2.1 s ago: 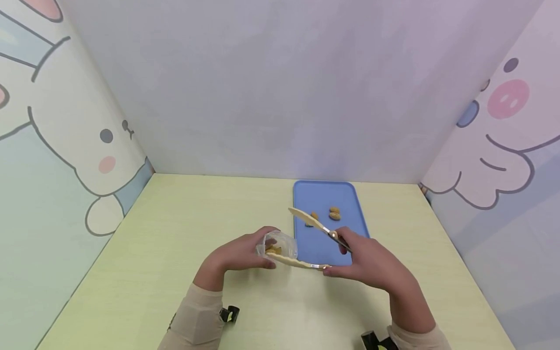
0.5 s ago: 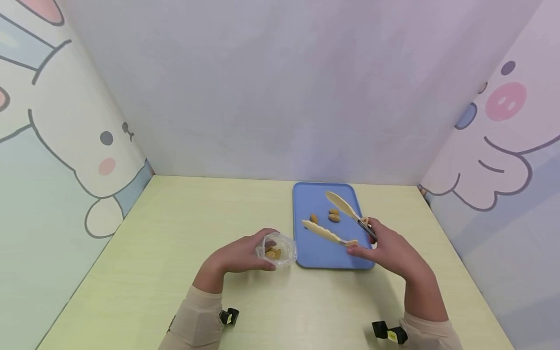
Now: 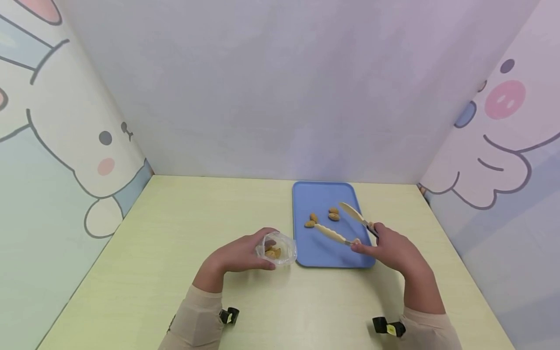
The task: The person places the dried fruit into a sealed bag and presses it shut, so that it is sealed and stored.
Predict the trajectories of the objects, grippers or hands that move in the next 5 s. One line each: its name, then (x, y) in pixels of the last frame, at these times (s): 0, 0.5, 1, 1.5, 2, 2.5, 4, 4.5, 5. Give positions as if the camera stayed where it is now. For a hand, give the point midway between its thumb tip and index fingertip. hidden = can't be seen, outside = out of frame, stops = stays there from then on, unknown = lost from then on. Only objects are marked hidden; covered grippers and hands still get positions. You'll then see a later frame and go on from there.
cream-tipped metal tongs: (355, 232) (356, 237) (357, 236) (353, 237) (350, 238) (349, 238) (349, 231) (347, 232) (342, 236)
brown almond: (333, 217) (333, 217) (332, 218) (327, 221) (322, 224) (318, 224) (313, 210) (309, 211) (301, 216)
right hand: (365, 241) (366, 244) (366, 247) (362, 248) (361, 250) (361, 250) (365, 246) (363, 248) (359, 252)

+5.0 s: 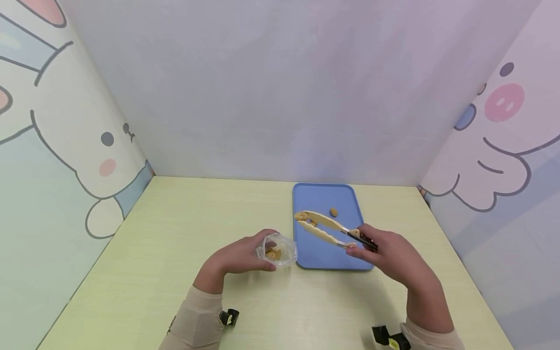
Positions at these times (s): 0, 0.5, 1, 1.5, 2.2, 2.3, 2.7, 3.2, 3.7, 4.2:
cream-tipped metal tongs: (342, 237) (334, 240) (326, 246) (319, 251) (317, 252) (319, 250) (325, 244) (337, 236) (347, 229) (353, 224)
brown almond: (301, 217) (292, 222) (285, 230) (278, 238) hidden hidden hidden hidden hidden hidden
right hand: (359, 253) (353, 258) (344, 262) (338, 266) (335, 268) (336, 267) (342, 262) (354, 254) (360, 245) (363, 239)

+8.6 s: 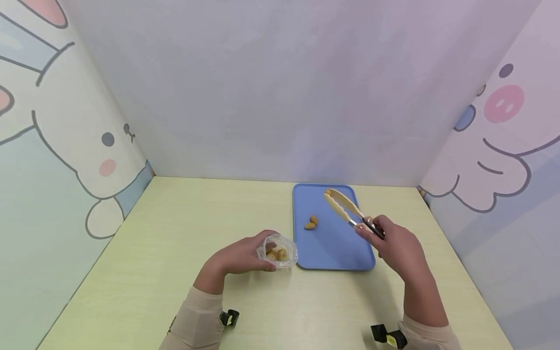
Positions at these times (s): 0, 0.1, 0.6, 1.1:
cream-tipped metal tongs: (357, 220) (356, 220) (353, 223) (343, 231)
brown almond: (329, 193) (328, 193) (321, 194) (305, 208)
right hand: (368, 233) (367, 232) (364, 236) (357, 248)

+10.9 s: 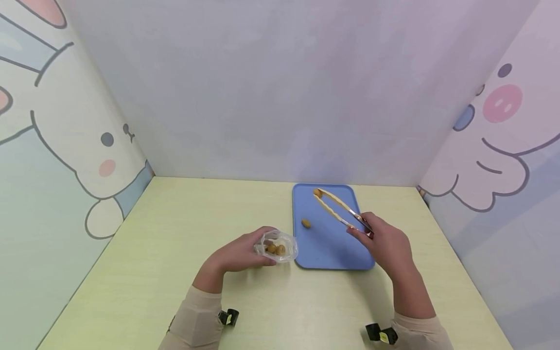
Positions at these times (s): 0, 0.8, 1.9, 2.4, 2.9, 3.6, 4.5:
cream-tipped metal tongs: (347, 219) (340, 222) (319, 243) (312, 250) (320, 240) (339, 226) (349, 228)
brown almond: (318, 193) (304, 200) (281, 231) (273, 240) hidden hidden hidden
right hand: (356, 232) (351, 237) (333, 259) (325, 264) (331, 253) (350, 242) (358, 237)

